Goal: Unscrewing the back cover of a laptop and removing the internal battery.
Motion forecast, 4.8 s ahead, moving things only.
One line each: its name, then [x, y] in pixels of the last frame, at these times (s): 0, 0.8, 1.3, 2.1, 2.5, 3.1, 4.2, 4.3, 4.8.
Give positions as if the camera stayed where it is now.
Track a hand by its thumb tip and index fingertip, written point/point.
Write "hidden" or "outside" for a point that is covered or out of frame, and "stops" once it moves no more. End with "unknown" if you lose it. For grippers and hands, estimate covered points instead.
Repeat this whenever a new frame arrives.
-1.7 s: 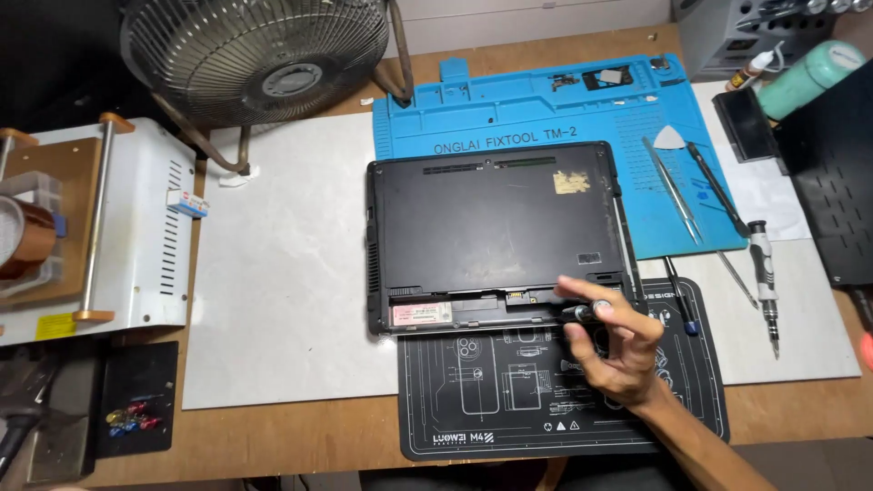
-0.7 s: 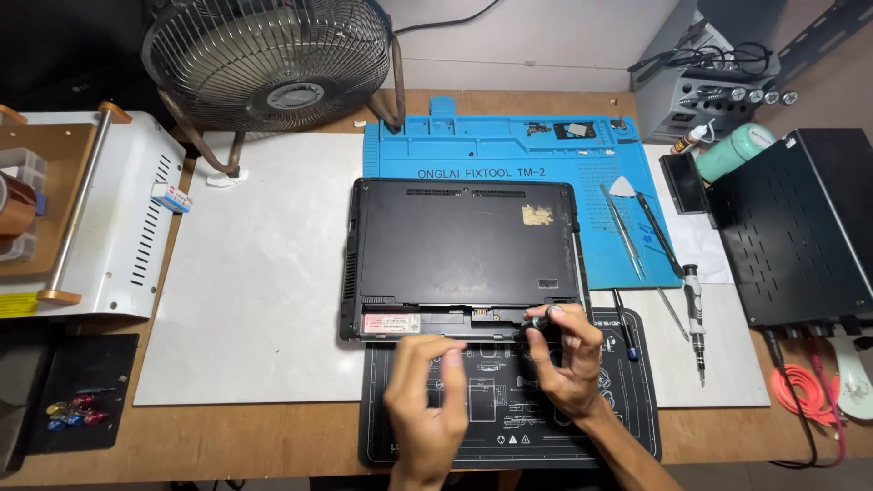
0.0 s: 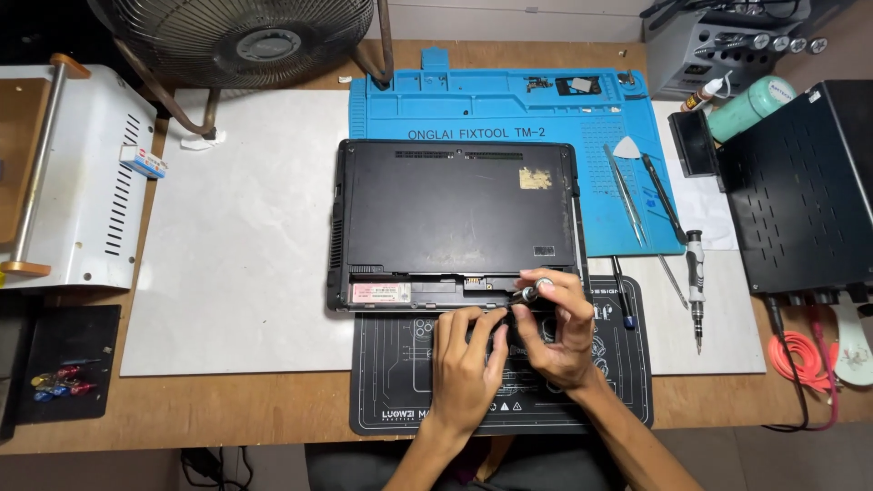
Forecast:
black precision screwdriver: [529, 292] [537, 304] [569, 279] [561, 283] [554, 292] [551, 295] [547, 293] stops
left hand: [503, 328]/[502, 311] [502, 326]/[503, 314] [504, 327]/[504, 313] [507, 328]/[510, 313] [508, 329]/[510, 313] [506, 326]/[507, 308] [521, 310]/[518, 295] stops
right hand: [522, 307]/[545, 291] [533, 316]/[573, 294] [562, 291]/[602, 275] [555, 296]/[592, 283] [537, 305]/[577, 294] [532, 306]/[566, 293] stops

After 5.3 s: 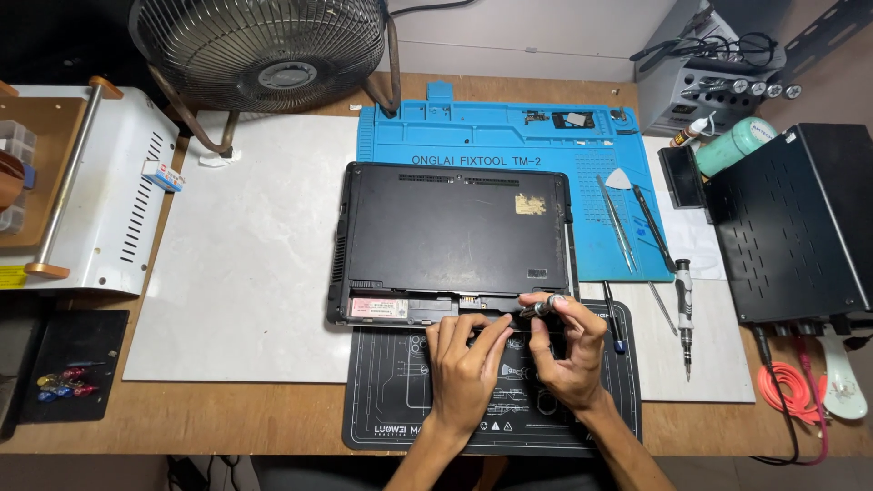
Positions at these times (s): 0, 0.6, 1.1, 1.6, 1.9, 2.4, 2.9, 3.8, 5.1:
black precision screwdriver: [537, 308] [536, 309] [538, 309] [541, 316] [541, 325] [552, 328] [573, 324] [599, 304] [601, 223]
left hand: [508, 331]/[508, 315] [508, 331]/[509, 316] [508, 332]/[507, 315] [507, 332]/[506, 312] [505, 332]/[505, 317] [498, 328]/[501, 326] [467, 159]/[465, 167] [468, 149]/[464, 141] [476, 175]/[466, 160]
right hand: [530, 324]/[556, 306] [524, 324]/[553, 306] [525, 323]/[553, 308] [530, 329]/[563, 317] [529, 337]/[568, 330] [539, 336]/[583, 334] [553, 329]/[598, 339] [582, 306]/[639, 313] [577, 227]/[622, 207]

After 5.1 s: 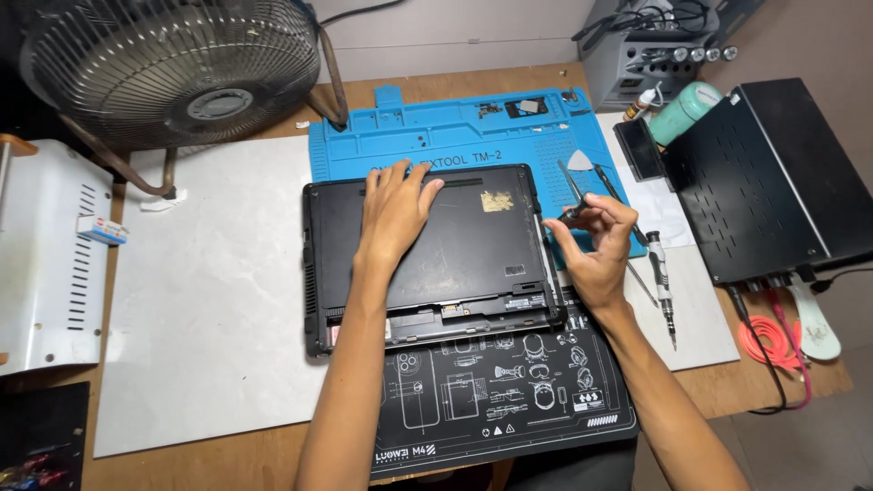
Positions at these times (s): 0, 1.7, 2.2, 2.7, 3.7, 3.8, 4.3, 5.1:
right hand: [550, 222]/[591, 196] [549, 222]/[579, 197] [551, 220]/[584, 195] [557, 222]/[583, 195] [556, 224]/[586, 199] [561, 223]/[588, 195] [574, 220]/[612, 194] [581, 213]/[632, 196]

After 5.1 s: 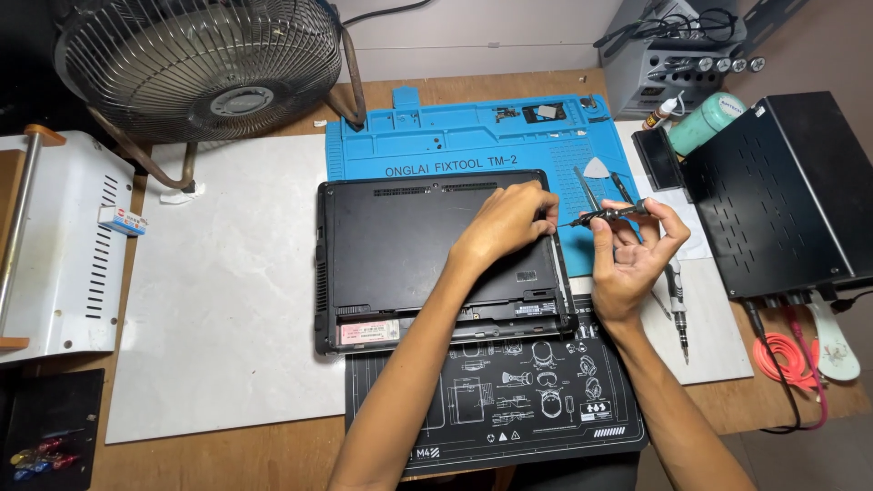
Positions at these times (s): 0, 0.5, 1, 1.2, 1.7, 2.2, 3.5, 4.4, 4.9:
black precision screwdriver: [607, 214] [592, 220] [592, 223] [593, 222] [605, 218] [619, 265] [592, 269] stops
left hand: [548, 229]/[547, 227] [456, 173]/[453, 173] [433, 141]/[432, 142] [431, 153]/[430, 138] [436, 169]/[429, 158] [440, 169]/[430, 161] stops
right hand: [598, 217]/[652, 202] [581, 225]/[627, 208] [573, 230]/[615, 213] [577, 229]/[620, 211] [596, 225]/[640, 211] [620, 271]/[658, 253] [583, 274]/[614, 258] stops

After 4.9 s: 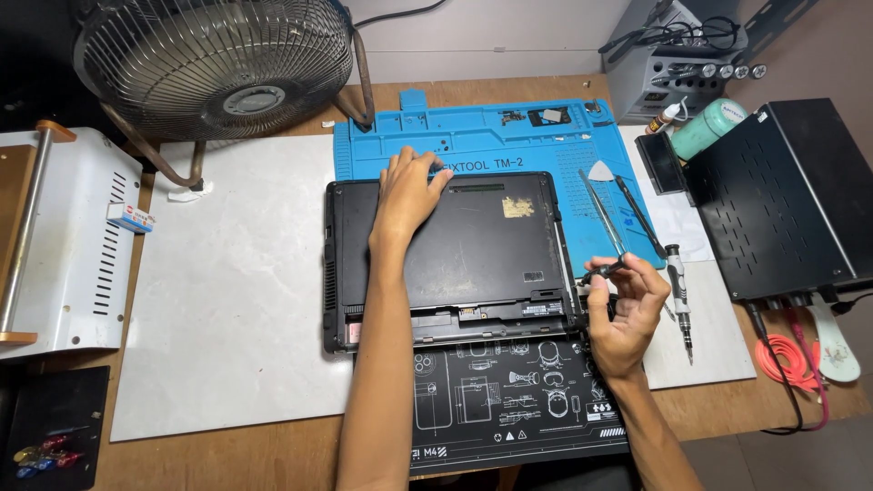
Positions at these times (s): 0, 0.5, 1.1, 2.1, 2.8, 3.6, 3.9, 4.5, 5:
black precision screwdriver: [602, 271] [605, 267] [645, 273] [642, 280] [589, 261] [584, 246] [574, 243] [553, 227] [572, 151]
left hand: [449, 173]/[441, 168] [455, 178]/[445, 169] [571, 266]/[579, 253] [432, 143]/[429, 144] [363, 190]/[340, 177] [351, 189]/[337, 185] [344, 191]/[335, 182] [330, 185]/[319, 174] [386, 208]/[357, 170]
right hand: [592, 277]/[627, 259] [593, 277]/[628, 258] [636, 275]/[697, 276] [626, 278]/[691, 282] [567, 257]/[570, 252] [554, 247]/[560, 257] [554, 246]/[563, 262] [532, 234]/[547, 252] [563, 159]/[556, 139]

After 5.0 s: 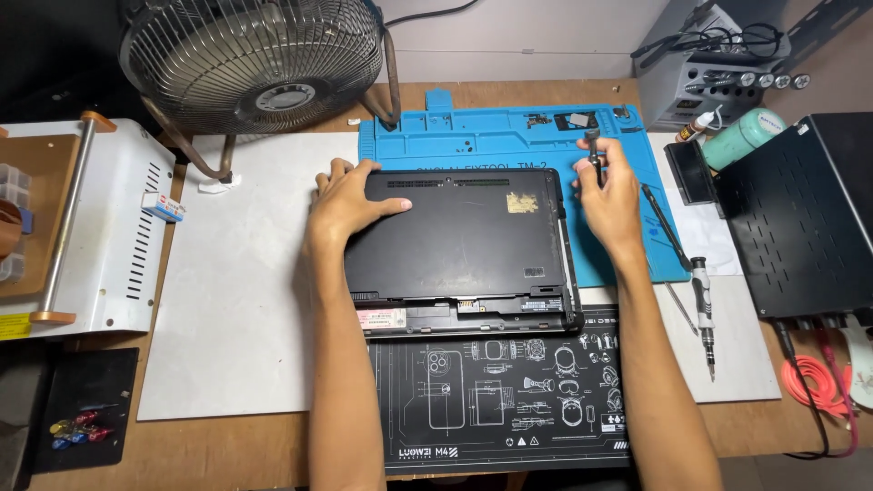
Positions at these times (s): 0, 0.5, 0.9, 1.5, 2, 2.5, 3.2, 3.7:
black precision screwdriver: [596, 158] [566, 176] [477, 228] [421, 201] [417, 207] [414, 208] stops
left hand: [406, 208]/[378, 170] [408, 210]/[378, 172] [406, 257]/[392, 229] [405, 342]/[368, 301] [401, 339]/[371, 301] [402, 339]/[372, 301] [400, 339]/[356, 300] [399, 340]/[358, 300]
right hand: [587, 166]/[580, 145] [551, 177]/[552, 174] [485, 220]/[472, 204] [422, 189]/[430, 191] [418, 190]/[429, 193] [413, 191]/[424, 194] [414, 194]/[422, 181] [414, 191]/[420, 181]

